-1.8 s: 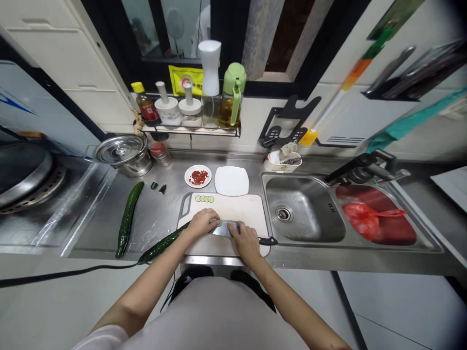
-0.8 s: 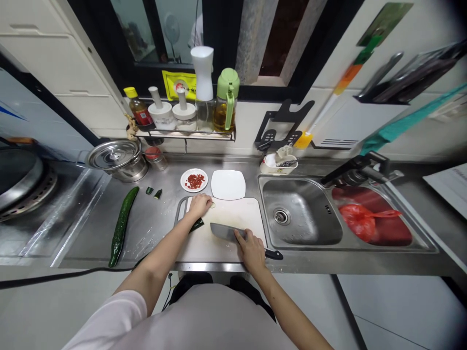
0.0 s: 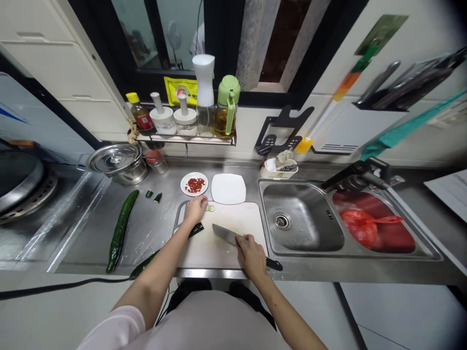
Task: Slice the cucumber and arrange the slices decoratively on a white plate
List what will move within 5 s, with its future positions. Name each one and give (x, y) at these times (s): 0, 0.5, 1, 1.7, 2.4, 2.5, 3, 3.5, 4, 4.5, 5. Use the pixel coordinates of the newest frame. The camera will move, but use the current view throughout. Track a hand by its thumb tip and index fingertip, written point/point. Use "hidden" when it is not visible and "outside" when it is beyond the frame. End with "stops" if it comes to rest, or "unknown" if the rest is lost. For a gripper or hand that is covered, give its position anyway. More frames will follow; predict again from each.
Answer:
kitchen knife with black handle: (237, 240) (237, 233) (222, 239) (208, 232) stops
cucumber with a cut end: (155, 257) (163, 253) stops
left hand: (206, 202)/(207, 201) (195, 225)/(197, 222) (197, 230)/(201, 226) stops
right hand: (243, 246)/(237, 235) (238, 236)/(236, 239) (224, 241)/(222, 244) (212, 241)/(211, 240) (212, 245)/(209, 236) (212, 246)/(208, 236) (211, 247)/(208, 236) (210, 248)/(207, 236) (210, 247)/(207, 239) stops

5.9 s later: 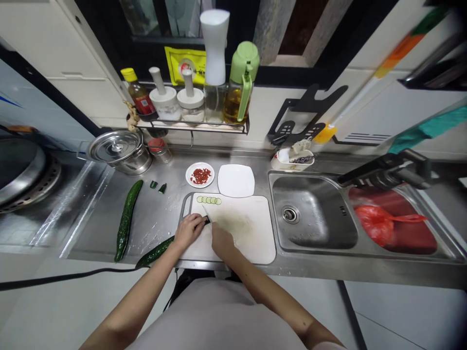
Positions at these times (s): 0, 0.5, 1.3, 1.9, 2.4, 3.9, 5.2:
kitchen knife with black handle: (211, 222) (216, 224) (238, 232) (239, 234) (240, 236) (241, 234) (232, 227)
cucumber slice: hidden hidden (222, 224) (225, 220) (222, 205) stops
left hand: (204, 222)/(207, 220) (204, 223)/(206, 219) (218, 222)/(219, 220) (221, 219)/(221, 219) (219, 204)/(219, 205) (202, 193)/(201, 191) (204, 222)/(207, 218)
right hand: (217, 236)/(212, 227) (223, 233)/(219, 227) (243, 235)/(233, 226) (245, 237)/(237, 229) (246, 241)/(240, 233) (246, 239)/(241, 231) (235, 234)/(233, 237)

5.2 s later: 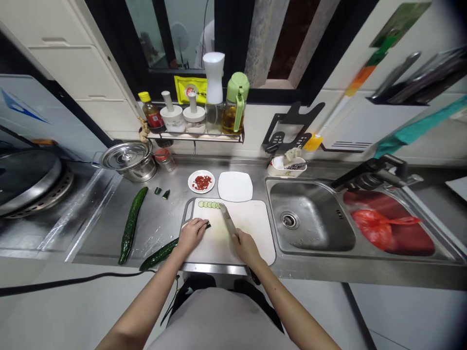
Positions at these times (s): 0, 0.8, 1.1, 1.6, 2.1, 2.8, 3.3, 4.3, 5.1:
kitchen knife with black handle: (232, 228) (215, 228) (213, 229) (212, 228) (211, 226) (212, 225) (212, 226) (214, 226) (236, 231)
left hand: (205, 225)/(209, 221) (204, 226)/(209, 222) (204, 226)/(209, 223) (205, 225)/(209, 224) (205, 225)/(209, 224) (205, 224)/(208, 223) (204, 224)/(208, 223) (204, 225)/(208, 222) (217, 220)/(218, 217)
right hand: (235, 235)/(233, 238) (220, 239)/(217, 235) (219, 243)/(214, 236) (218, 242)/(214, 235) (217, 241)/(213, 234) (218, 239)/(213, 233) (218, 238)/(213, 233) (219, 234)/(217, 231) (242, 233)/(232, 225)

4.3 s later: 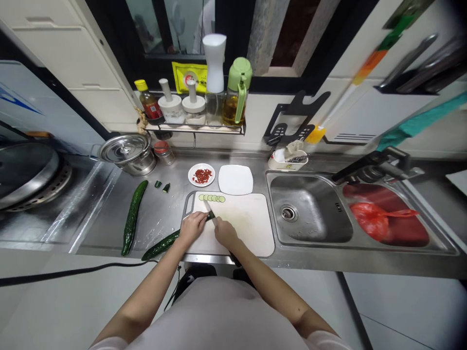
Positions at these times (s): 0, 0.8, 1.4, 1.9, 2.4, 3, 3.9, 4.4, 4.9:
kitchen knife with black handle: (215, 219) (237, 223) (240, 230) (242, 231) (242, 230) (239, 223) (214, 221) stops
cucumber slice: hidden (222, 217) (223, 210) (227, 200) stops
left hand: (205, 218)/(209, 215) (218, 213)/(219, 210) (223, 210)/(224, 210) (225, 198)/(226, 199) (224, 198)/(225, 199) (205, 210)/(206, 210) (206, 219)/(209, 216) stops
right hand: (220, 227)/(218, 224) (243, 225)/(233, 218) (246, 233)/(239, 225) (249, 236)/(243, 228) (248, 235)/(243, 227) (241, 228)/(239, 233) (219, 231)/(217, 227) (217, 234)/(214, 227) (217, 234)/(214, 226)

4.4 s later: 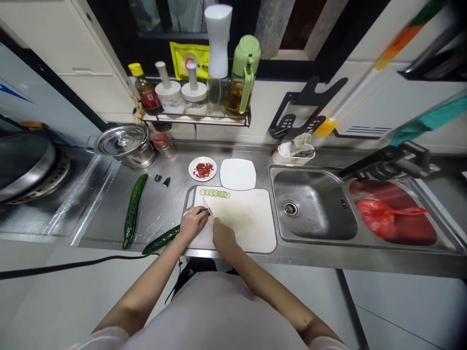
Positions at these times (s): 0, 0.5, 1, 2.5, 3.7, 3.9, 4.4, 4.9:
kitchen knife with black handle: (212, 217) (213, 216) (215, 217) (214, 216) (239, 217) (244, 217) (246, 221) (249, 222)
cucumber slice: hidden hidden hidden hidden (225, 208) (227, 209) (230, 212) (232, 197)
left hand: (207, 215)/(210, 214) (206, 215)/(210, 213) (207, 214)/(209, 214) (207, 213)/(210, 213) (202, 201)/(204, 199) (218, 203)/(219, 199) (227, 209)/(228, 209) (228, 195)/(230, 196)
right hand: (218, 231)/(215, 223) (218, 230)/(215, 222) (221, 230)/(216, 224) (220, 227)/(217, 222) (248, 223)/(239, 212) (251, 221)/(242, 211) (253, 226)/(245, 216) (255, 227)/(250, 218)

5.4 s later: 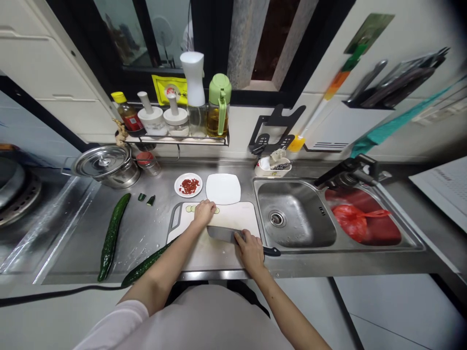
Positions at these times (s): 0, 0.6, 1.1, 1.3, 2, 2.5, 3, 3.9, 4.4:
kitchen knife with black handle: (234, 236) (238, 228) (236, 230) (238, 228) (238, 229) (239, 230) (242, 234) (240, 232) (225, 241)
cucumber with a cut end: (155, 259) (160, 251) (160, 250) (151, 242) (147, 222) (146, 223) stops
cucumber slice: (217, 210) (215, 210) (215, 210) (215, 210) (215, 210) (215, 210) (215, 210) (214, 222) (202, 228)
left hand: (214, 207)/(215, 208) (180, 241)/(177, 229) (167, 250)/(170, 236) (160, 239)/(161, 226) (155, 219)/(152, 211) (158, 219)/(148, 210) (201, 215)/(202, 211) (210, 221)/(211, 220) (197, 226)/(199, 223)
right hand: (240, 241)/(235, 233) (243, 235)/(240, 230) (242, 235)/(240, 231) (244, 235)/(241, 231) (242, 235)/(240, 231) (239, 232)/(238, 232) (243, 237)/(242, 240) (244, 239)/(241, 237) (232, 248)/(229, 246)

